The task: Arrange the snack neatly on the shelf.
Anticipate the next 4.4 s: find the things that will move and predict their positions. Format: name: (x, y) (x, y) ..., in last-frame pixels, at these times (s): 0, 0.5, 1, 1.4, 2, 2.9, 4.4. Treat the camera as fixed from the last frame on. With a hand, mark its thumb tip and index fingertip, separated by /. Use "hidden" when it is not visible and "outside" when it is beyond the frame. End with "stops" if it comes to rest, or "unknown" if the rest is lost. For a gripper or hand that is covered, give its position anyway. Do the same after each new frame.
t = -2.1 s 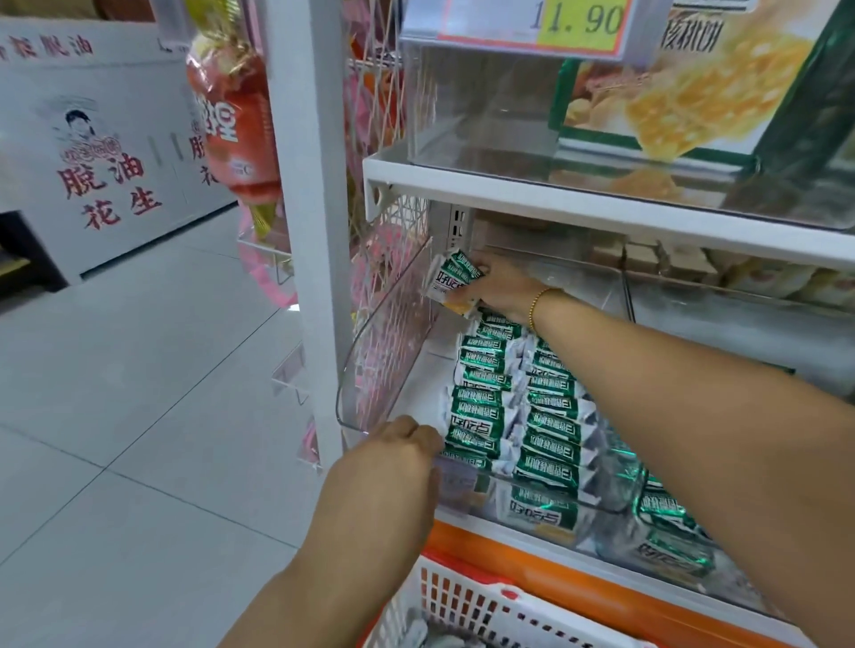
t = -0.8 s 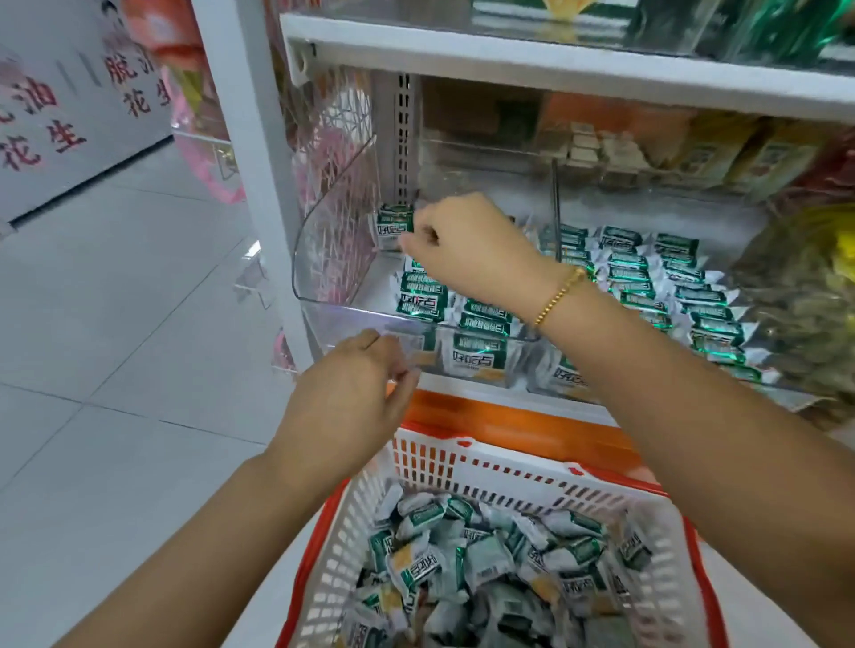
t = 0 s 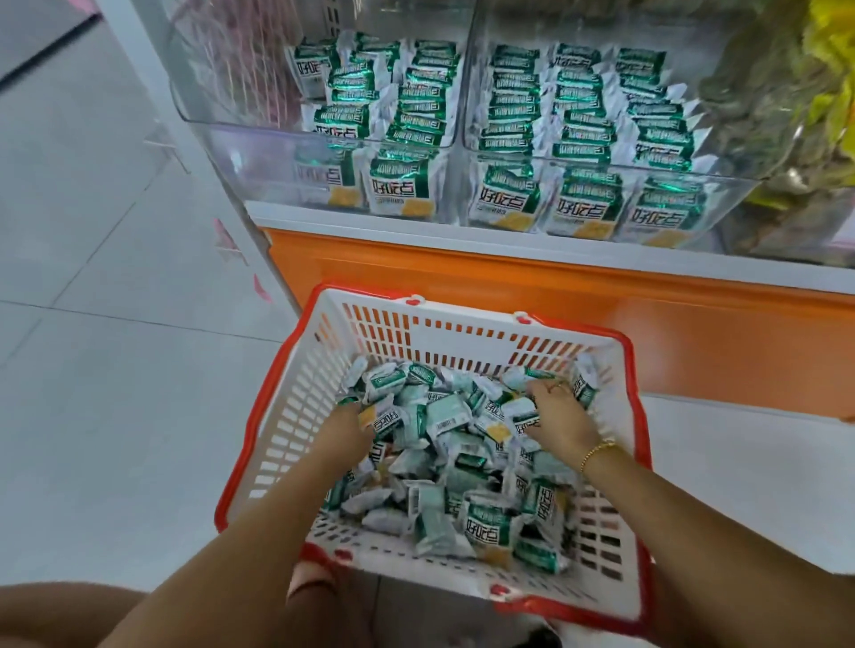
green and white snack packet: (381, 418) (402, 441) (430, 456) (434, 345) (293, 99) (287, 29) (304, 64)
green and white snack packet: (521, 414) (526, 423) (532, 424) (455, 317) (360, 100) (286, 45) (299, 83)
left hand: (371, 424)/(356, 403) (401, 435)/(386, 443) (433, 459)/(416, 465) (432, 345)/(442, 344) (340, 136)/(362, 157) (256, 137)/(247, 78) (379, 333)/(350, 347)
right hand: (531, 428)/(526, 391) (528, 429)/(551, 418) (526, 410)/(551, 414) (468, 323)/(467, 315) (383, 115)/(386, 103) (287, 66)/(295, 9) (424, 337)/(447, 340)

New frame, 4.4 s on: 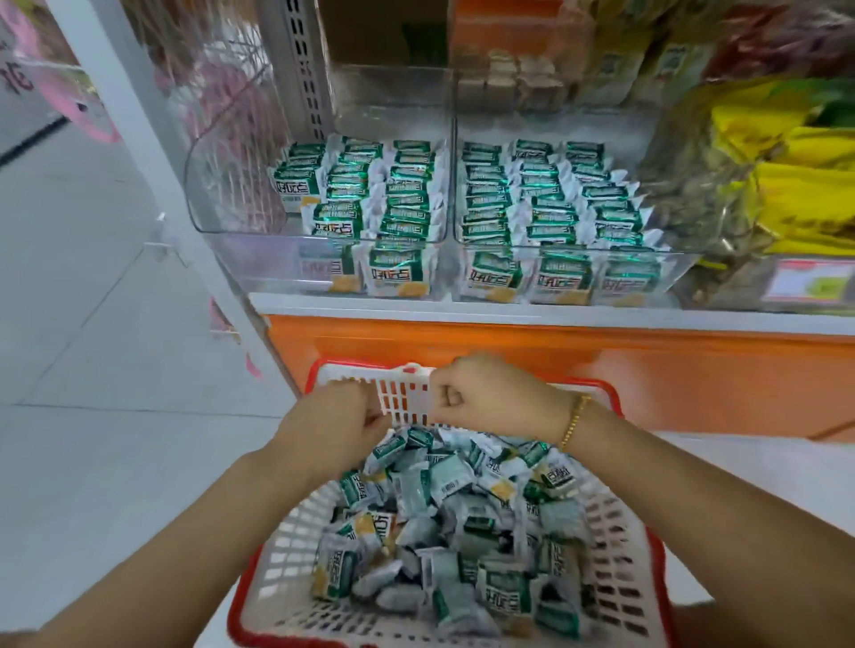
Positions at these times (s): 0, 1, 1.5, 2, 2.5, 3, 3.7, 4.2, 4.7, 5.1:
green and white snack packet: (505, 595) (513, 596) (506, 594) (459, 434) (375, 327) (217, 175) (283, 156) (290, 194) stops
green and white snack packet: hidden (526, 481) (524, 434) (510, 394) (411, 325) (271, 188) (280, 166) (292, 213) stops
left hand: (389, 409)/(363, 425) (514, 595)/(502, 554) (511, 618)/(494, 567) (463, 422)/(438, 426) (450, 342)/(418, 313) (252, 177)/(261, 181) (263, 235)/(261, 196) (265, 245)/(262, 193) (351, 304)/(326, 323) (427, 522)/(408, 527)
right hand: (431, 408)/(453, 409) (524, 494)/(542, 474) (518, 443)/(517, 410) (492, 392)/(527, 388) (392, 310)/(375, 293) (258, 202)/(258, 188) (273, 177)/(278, 136) (289, 227)/(281, 175) (328, 232)/(354, 235) (509, 491)/(526, 494)

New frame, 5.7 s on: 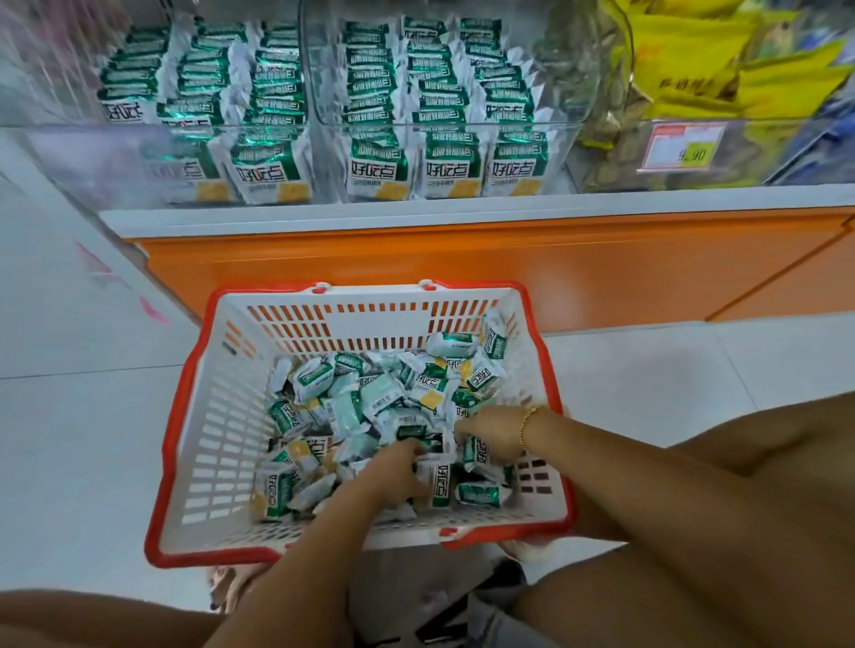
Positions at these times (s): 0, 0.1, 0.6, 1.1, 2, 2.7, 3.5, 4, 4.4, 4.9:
green and white snack packet: (436, 481) (437, 483) (391, 379) (314, 265) (73, 82) (92, 107) (104, 102) stops
green and white snack packet: (477, 452) (473, 452) (414, 346) (336, 244) (47, 74) (87, 122) (96, 117) stops
green and white snack packet: hidden hidden hidden hidden hidden hidden hidden (401, 492) (383, 459) (345, 332)
green and white snack packet: (481, 494) (481, 494) (481, 494) (481, 494) (481, 494) (481, 494) (481, 494) (481, 494) (470, 496) (422, 284)
left hand: (429, 482)/(426, 452) (433, 483)/(425, 474) (397, 381)/(390, 388) (327, 271)/(330, 273) (48, 148)/(24, 91) (56, 152)/(28, 92) (346, 440)/(331, 449) (424, 511)/(404, 495) (399, 439)/(386, 439) (356, 330)/(348, 327)
right hand: (509, 448)/(464, 439) (504, 450)/(463, 438) (417, 357)/(418, 333) (339, 251)/(351, 234) (60, 100)/(86, 78) (102, 149)/(86, 96) (428, 388)/(439, 381) (467, 497)/(486, 479) (466, 502)/(482, 492) (412, 299)/(405, 276)

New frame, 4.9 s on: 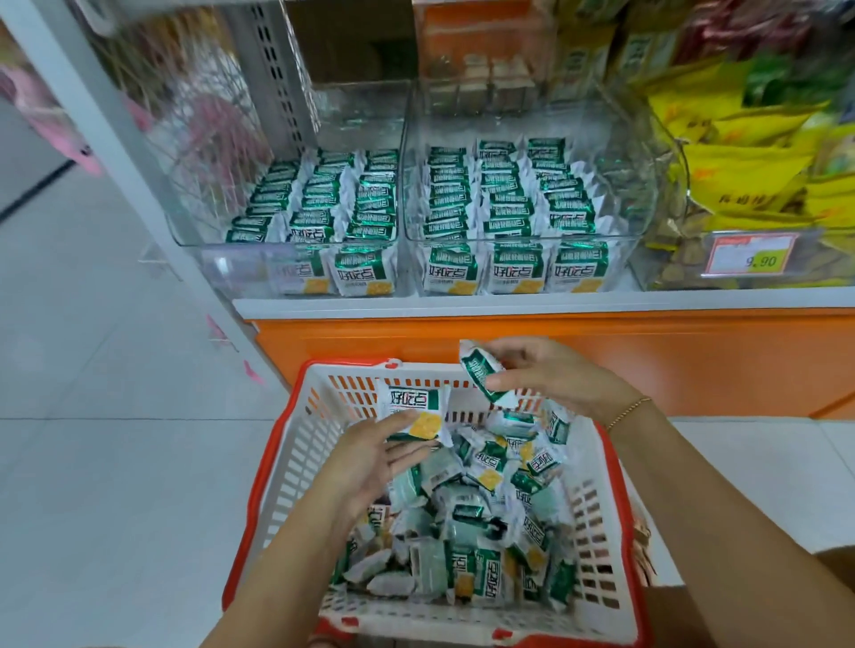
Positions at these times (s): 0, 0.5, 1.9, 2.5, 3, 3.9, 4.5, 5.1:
green and white snack packet: (414, 412) (417, 396) (239, 213) (229, 223) (238, 227) (247, 220) (253, 228) (253, 228)
green and white snack packet: (486, 373) (454, 349) (259, 207) (230, 211) (233, 238) (239, 229) (217, 233) (234, 254)
left hand: (425, 413)/(417, 406) (418, 395)/(417, 391) (183, 162)/(220, 197) (195, 248)/(189, 223) (193, 245)/(193, 227) (251, 251)/(248, 250) (290, 244)/(268, 240) (212, 246)/(208, 210)
right hand: (477, 389)/(470, 363) (466, 340)/(443, 341) (256, 230)/(252, 207) (226, 210)/(223, 221) (223, 245)/(248, 224) (264, 224)/(260, 223) (265, 224)/(268, 214) (235, 248)/(204, 247)

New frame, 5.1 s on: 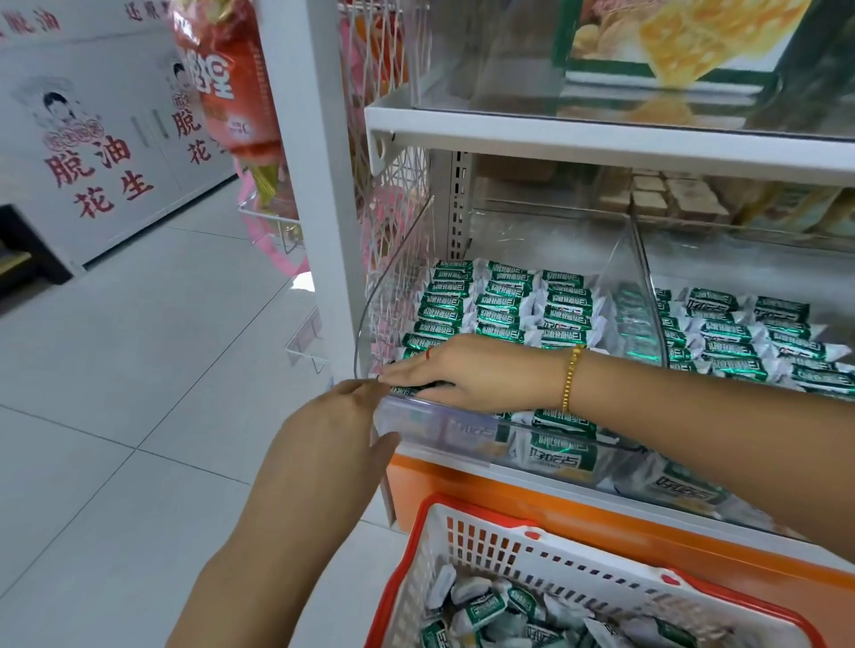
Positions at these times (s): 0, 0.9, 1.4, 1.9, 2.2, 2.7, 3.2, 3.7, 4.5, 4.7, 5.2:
green and white snack packet: hidden hidden outside outside outside outside outside outside outside outside (512, 276)
green and white snack packet: hidden hidden hidden hidden hidden outside outside outside outside outside (533, 287)
left hand: (407, 405)/(406, 353) (531, 529)/(484, 558) outside outside outside outside outside outside outside outside/(610, 612) (470, 355)/(445, 324)
right hand: (416, 393)/(377, 378) (544, 520)/(522, 534) outside outside outside outside outside outside outside/(639, 623) outside/(625, 545) (502, 318)/(516, 284)

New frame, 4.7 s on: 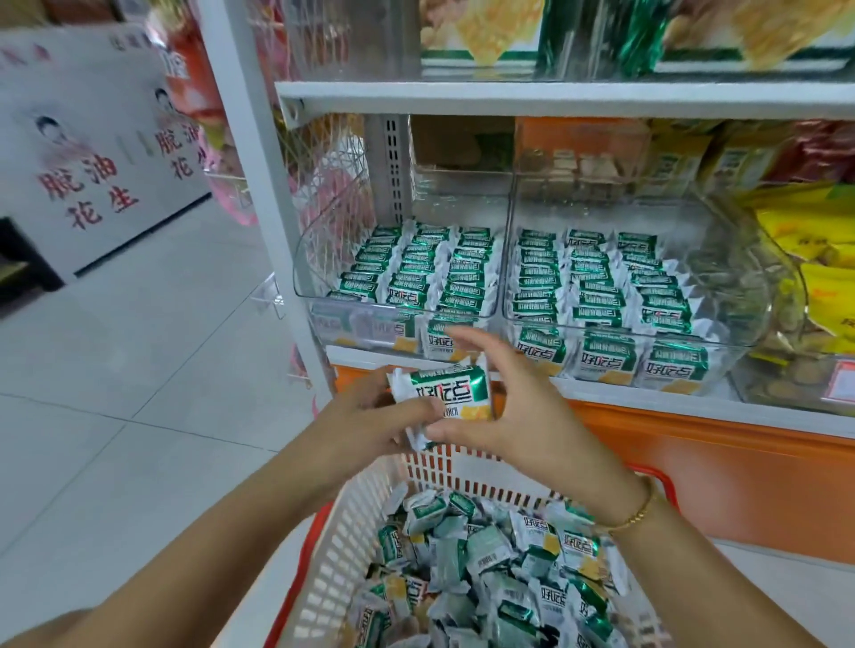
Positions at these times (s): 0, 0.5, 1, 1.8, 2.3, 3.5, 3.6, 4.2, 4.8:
green and white snack packet: (430, 404) (397, 203) (382, 200) (390, 206) stops
green and white snack packet: (452, 395) (407, 206) (380, 206) (385, 214) stops
green and white snack packet: hidden hidden hidden hidden (450, 563) (422, 574) (423, 547) (429, 427) (424, 428)
green and white snack packet: hidden hidden hidden hidden (526, 532) (515, 523) (519, 502) (498, 402) (484, 413)
left hand: (456, 411)/(444, 389) (360, 247)/(347, 235) (365, 324)/(374, 306) (399, 328)/(378, 353) (434, 577)/(428, 573) (417, 571)/(413, 588) (412, 542)/(413, 558) (461, 446)/(447, 416) (421, 426)/(424, 421)
right hand: (421, 430)/(436, 329) (384, 225)/(403, 211) (373, 224)/(388, 193) (394, 227)/(421, 226) (532, 554)/(535, 532) (508, 535)/(512, 520) (511, 513)/(518, 511) (509, 419)/(473, 407) (495, 419)/(470, 412)

